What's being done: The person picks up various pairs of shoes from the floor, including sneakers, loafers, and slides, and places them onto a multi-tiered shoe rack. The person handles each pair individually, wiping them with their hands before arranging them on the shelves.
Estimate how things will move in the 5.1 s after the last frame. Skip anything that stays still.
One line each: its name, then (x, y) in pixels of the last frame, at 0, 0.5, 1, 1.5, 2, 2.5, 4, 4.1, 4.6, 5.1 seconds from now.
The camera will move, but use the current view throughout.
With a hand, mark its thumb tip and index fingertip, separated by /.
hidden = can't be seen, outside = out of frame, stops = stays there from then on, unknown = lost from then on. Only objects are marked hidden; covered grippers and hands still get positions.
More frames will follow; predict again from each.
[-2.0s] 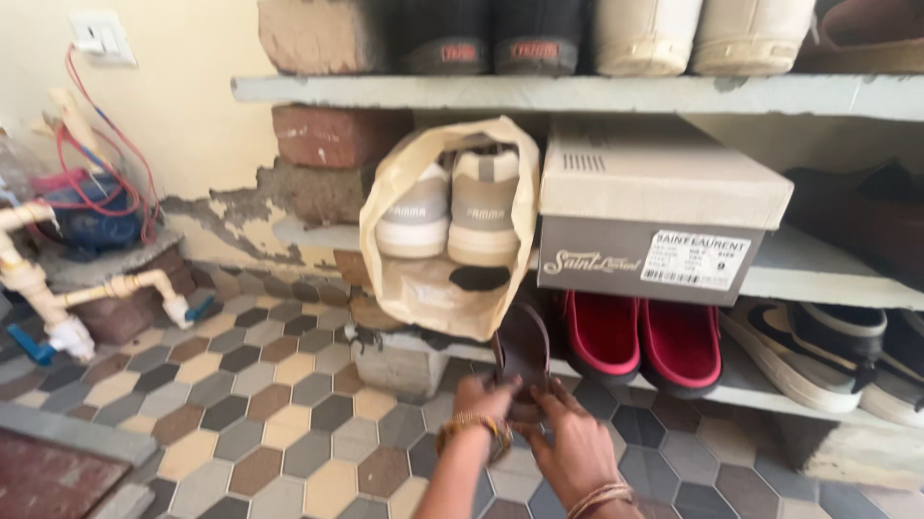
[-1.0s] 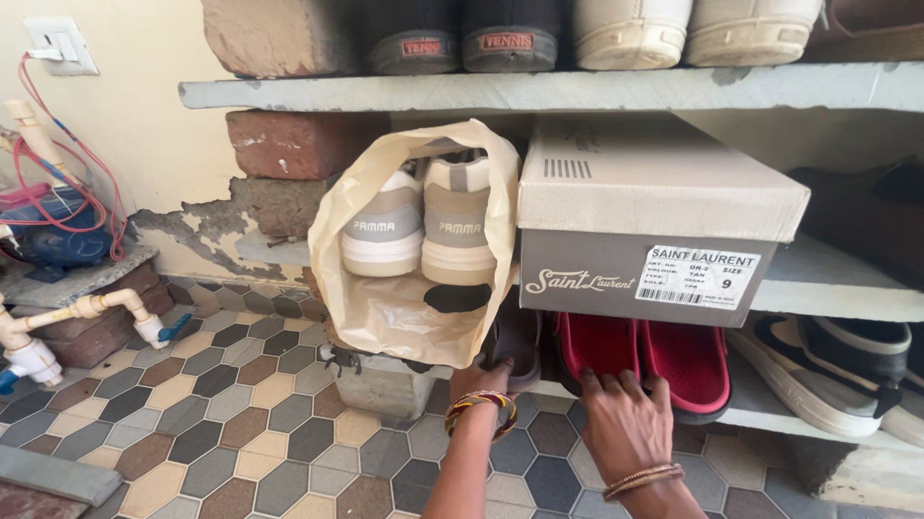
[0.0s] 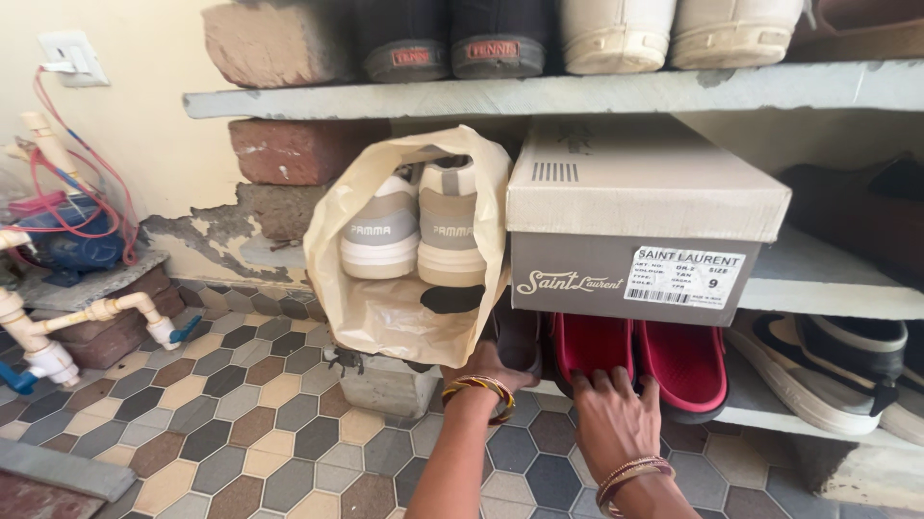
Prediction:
left hand: (538, 385)/(492, 358) (502, 424)/(473, 396) (363, 517)/outside outside unknown
right hand: (595, 409)/(581, 375) (539, 432)/(539, 386) (384, 516)/(394, 512) outside unknown

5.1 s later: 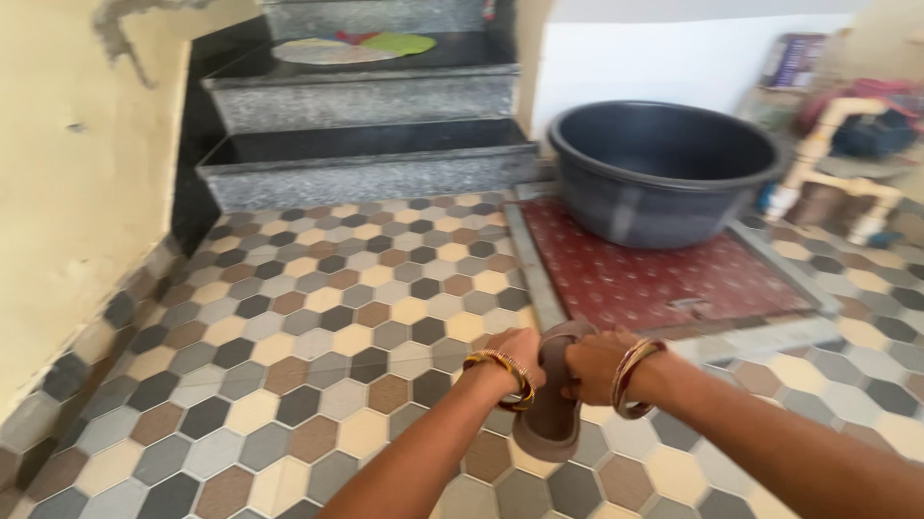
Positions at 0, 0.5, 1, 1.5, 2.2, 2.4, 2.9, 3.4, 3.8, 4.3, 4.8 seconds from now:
brown slide sandal: (554, 392) (767, 439) outside outside outside outside outside outside outside outside outside
left hand: (534, 377)/(526, 361) (729, 412)/(719, 390) (921, 452)/(905, 422) outside outside outside outside outside outside outside outside
right hand: (571, 397)/(589, 382) (783, 448)/(816, 440) outside outside outside outside outside outside outside outside outside

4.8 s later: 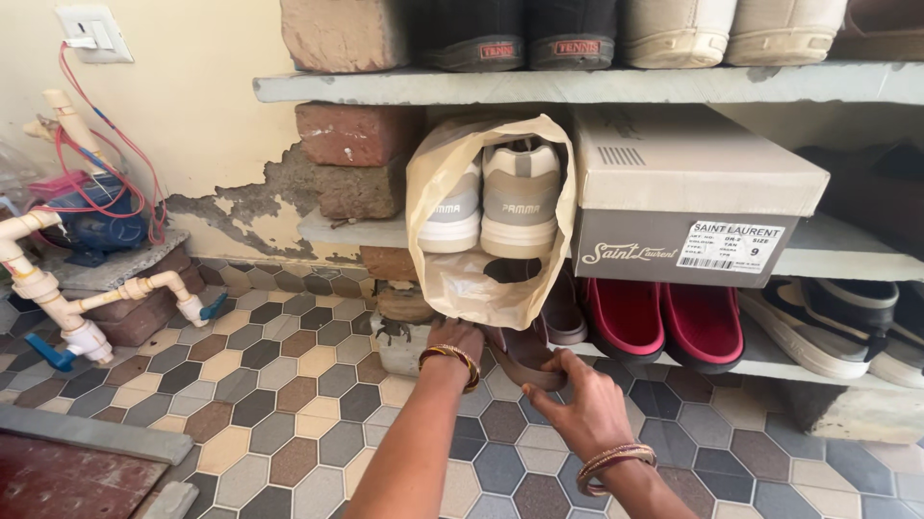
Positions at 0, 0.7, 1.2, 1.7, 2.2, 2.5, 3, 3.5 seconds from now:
brown slide sandal: (564, 311) (564, 311) (565, 293) (559, 303) (555, 305) stops
brown slide sandal: (521, 353) (515, 337) (544, 323) (524, 327) (545, 326) (561, 325) stops
red clog with black sole: (624, 320) (624, 320) (624, 320) (624, 320) (624, 320) (659, 316) (663, 314) (652, 315)
red clog with black sole: (702, 326) (702, 326) (702, 326) (702, 326) (702, 326) (741, 322) (745, 320) (735, 320)
left hand: (471, 358)/(472, 340) (501, 390)/(496, 353) (542, 356)/(514, 319) (511, 357)/(487, 315) (557, 356)/(546, 324) (656, 358)/(639, 327) (599, 337)/(583, 293) (582, 358)/(569, 306)
right hand: (524, 388)/(548, 369) (502, 371)/(513, 360) (554, 341)/(553, 311) (571, 353)/(552, 333) (591, 357)/(588, 321) (714, 362)/(714, 324) (660, 365)/(657, 326) (652, 357)/(651, 329)

